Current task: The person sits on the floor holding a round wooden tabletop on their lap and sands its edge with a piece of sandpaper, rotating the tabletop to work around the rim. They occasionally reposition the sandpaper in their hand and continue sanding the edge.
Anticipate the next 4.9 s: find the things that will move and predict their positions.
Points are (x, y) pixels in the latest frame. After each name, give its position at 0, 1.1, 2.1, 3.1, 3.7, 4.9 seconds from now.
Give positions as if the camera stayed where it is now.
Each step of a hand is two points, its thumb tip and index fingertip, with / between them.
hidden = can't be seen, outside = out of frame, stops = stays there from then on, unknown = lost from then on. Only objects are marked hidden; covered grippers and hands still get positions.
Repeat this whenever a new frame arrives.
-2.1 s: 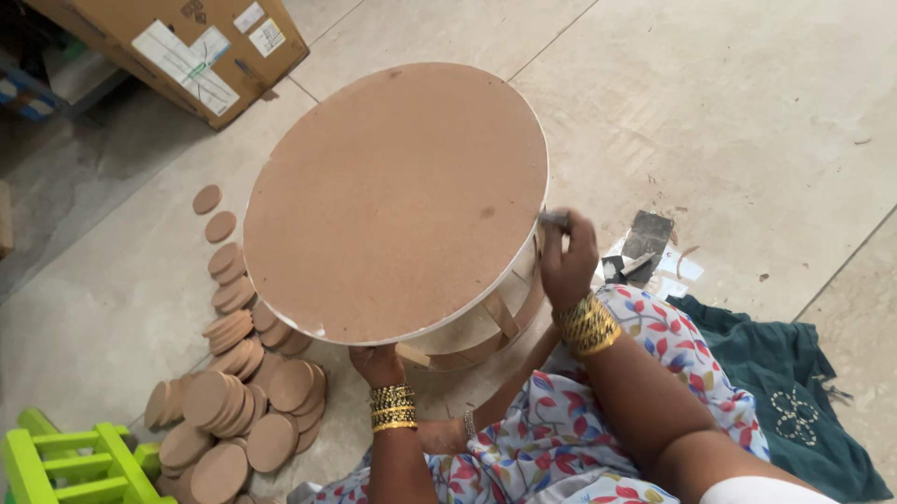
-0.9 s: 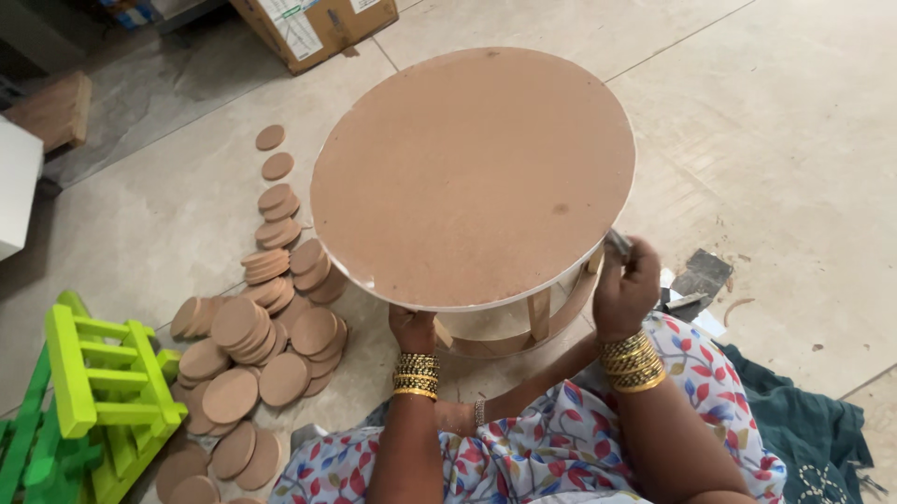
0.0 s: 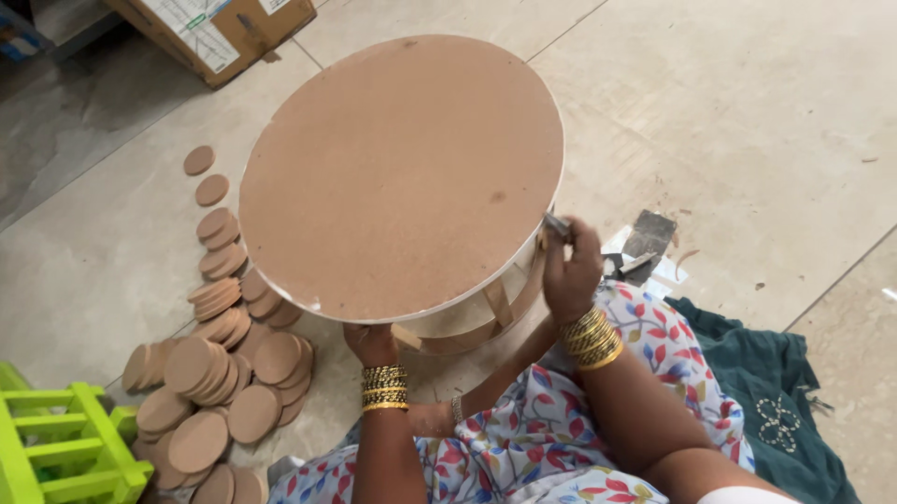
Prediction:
small folded gray sandpaper: (556, 224) (573, 174) (568, 194) (558, 212) (575, 180) (558, 215)
right hand: (557, 225)/(566, 217) (569, 184)/(580, 172) (563, 200)/(571, 188) (559, 217)/(564, 204) (570, 186)/(578, 176) (555, 217)/(563, 204)

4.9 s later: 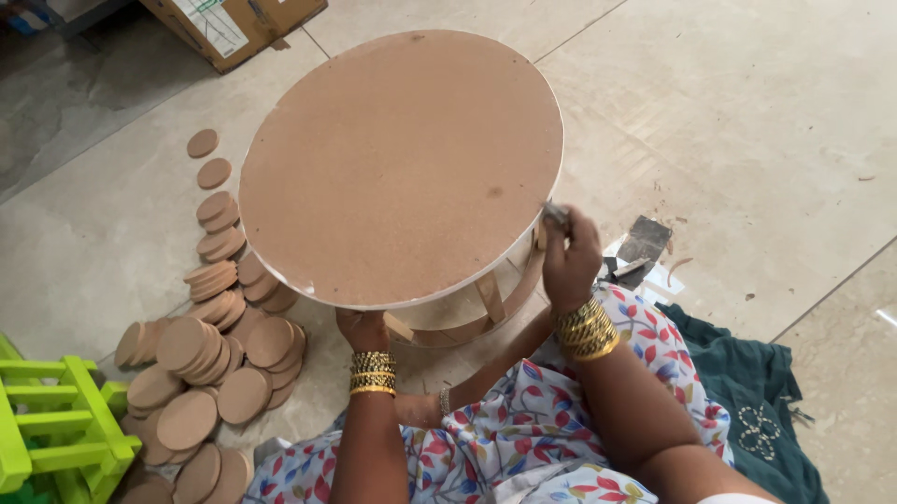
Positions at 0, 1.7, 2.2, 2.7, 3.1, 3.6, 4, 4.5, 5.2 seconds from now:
round wooden table: (402, 181) (408, 182) (408, 182) (408, 182) (408, 182) (407, 177) (405, 181) (400, 206) (394, 191)
small folded gray sandpaper: (556, 214) (571, 208) (570, 208) (569, 208) (572, 208) (605, 201) (597, 204) (596, 204) (551, 203)
right hand: (553, 216)/(562, 204) (567, 207)/(570, 198) (568, 208)/(571, 199) (567, 208)/(570, 198) (571, 209)/(573, 198) (604, 201)/(605, 192) (596, 204)/(600, 195) (594, 206)/(598, 195) (544, 209)/(551, 199)

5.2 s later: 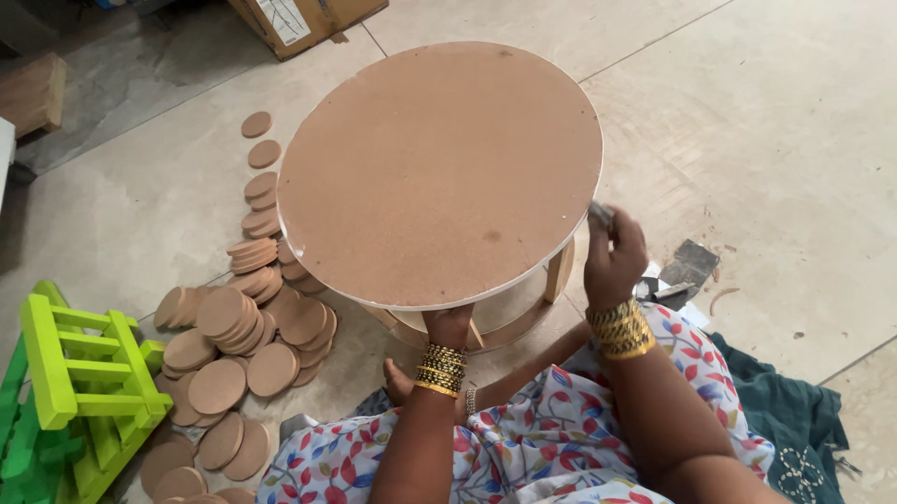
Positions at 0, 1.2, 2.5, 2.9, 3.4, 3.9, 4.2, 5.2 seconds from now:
small folded gray sandpaper: (601, 214) (596, 217) (622, 181) (606, 214) (603, 214) (591, 231) (596, 221) (569, 250)
right hand: (593, 219)/(602, 210) (592, 221)/(599, 209) (612, 187)/(620, 178) (600, 212)/(607, 204) (597, 217)/(603, 207) (589, 233)/(593, 222) (589, 223)/(594, 215) (568, 253)/(572, 242)

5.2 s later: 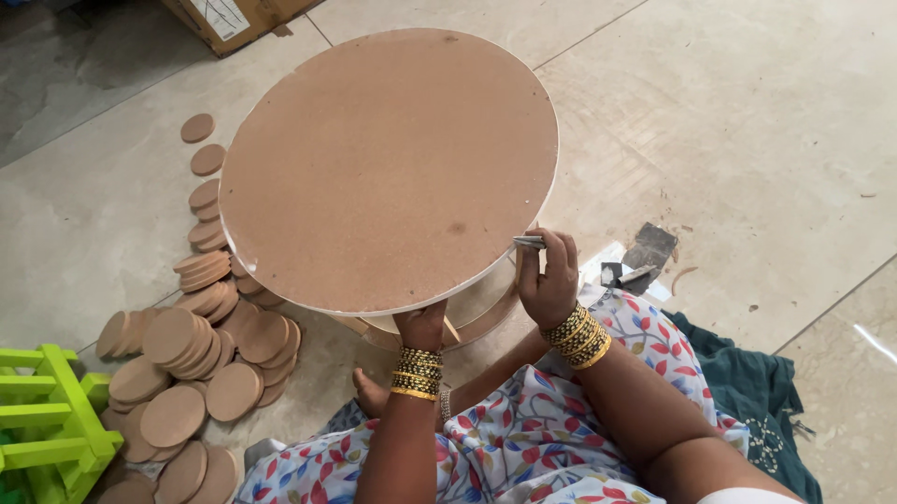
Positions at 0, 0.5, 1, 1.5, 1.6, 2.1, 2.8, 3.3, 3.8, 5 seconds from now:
round wooden table: (388, 181) (390, 179) (389, 180) (388, 180) (389, 179) (391, 179) (387, 179) (382, 182) (397, 202) (400, 190)
small folded gray sandpaper: (530, 242) (560, 205) (568, 188) (564, 196) (567, 186) (566, 188) (620, 202) (627, 202) (623, 206) (580, 200)
left hand: (448, 290)/(430, 278) (451, 286)/(433, 275) (447, 292)/(428, 279) (446, 292)/(425, 279) (445, 291)/(424, 278) (447, 287)/(427, 273) (467, 318)/(417, 307) (536, 203)/(518, 193) (538, 271)/(508, 236) (474, 311)/(451, 283)
right hand: (529, 245)/(533, 233) (551, 212)/(556, 201) (560, 195)/(562, 185) (557, 203)/(558, 193) (559, 195)/(561, 185) (558, 197)/(561, 187) (624, 198)/(622, 193) (632, 200)/(630, 195) (628, 203)/(627, 199) (576, 205)/(583, 193)

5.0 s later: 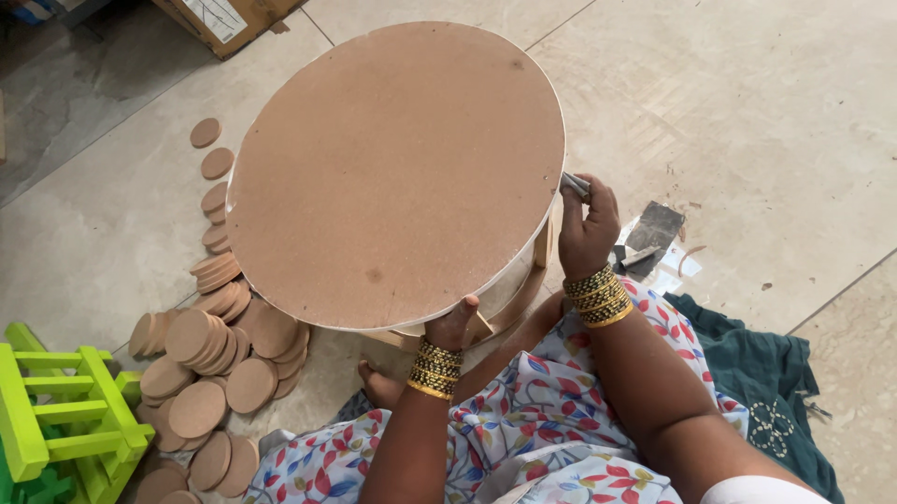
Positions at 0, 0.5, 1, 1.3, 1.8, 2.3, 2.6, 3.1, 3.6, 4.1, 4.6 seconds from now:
round wooden table: (397, 183) (397, 180) (402, 177) (400, 178) (400, 178) (402, 177) (405, 177) (401, 180) (412, 169) (439, 151) (436, 151)
small folded gray sandpaper: (575, 183) (513, 274) (578, 184) (522, 271) (582, 175) (538, 250) (595, 158) (543, 250) (573, 205) (526, 252) (505, 257)
left hand: (475, 301)/(453, 273) (479, 288)/(466, 273) (490, 278)/(482, 276) (490, 278)/(478, 270) (494, 279)/(476, 267) (496, 279)/(483, 264) (508, 275)/(494, 262) (509, 267)/(502, 253) (507, 287)/(485, 265) (476, 322)/(470, 315) (488, 325)/(482, 317)
right hand: (570, 189)/(577, 177) (519, 273)/(520, 261) (570, 192)/(573, 182) (527, 266)/(529, 255) (576, 182)/(579, 172) (538, 251)/(540, 242) (589, 164)/(586, 156) (539, 254)/(543, 243) (562, 211)/(568, 202) (524, 250)/(527, 245) (501, 261)/(509, 250)

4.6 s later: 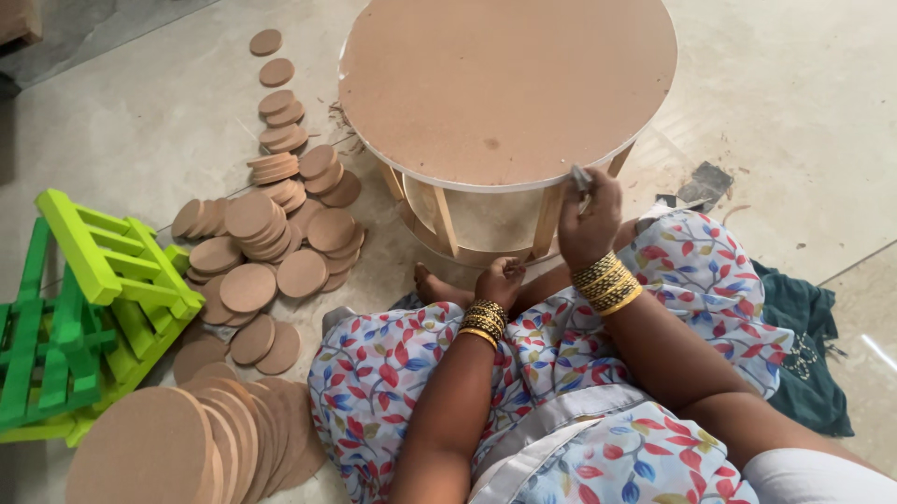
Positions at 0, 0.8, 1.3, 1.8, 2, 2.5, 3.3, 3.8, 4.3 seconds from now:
round wooden table: (507, 90) (492, 93) (479, 99) (470, 108) (471, 108) (474, 100) (469, 107) stops
small folded gray sandpaper: (580, 178) (615, 157) (605, 175) (620, 164) (642, 144) (622, 158) (631, 157) (645, 144) (633, 154)
left hand: (523, 266)/(517, 261) (510, 278)/(504, 271) (511, 286)/(497, 260) (509, 291)/(495, 276) stops
right hand: (576, 182)/(586, 171) (612, 159)/(624, 152) (604, 173)/(614, 166) (615, 162)/(625, 155) (630, 149)/(640, 144) (615, 161)/(627, 152) (628, 151)/(639, 144) (634, 152)/(645, 144) (625, 154)/(636, 149)

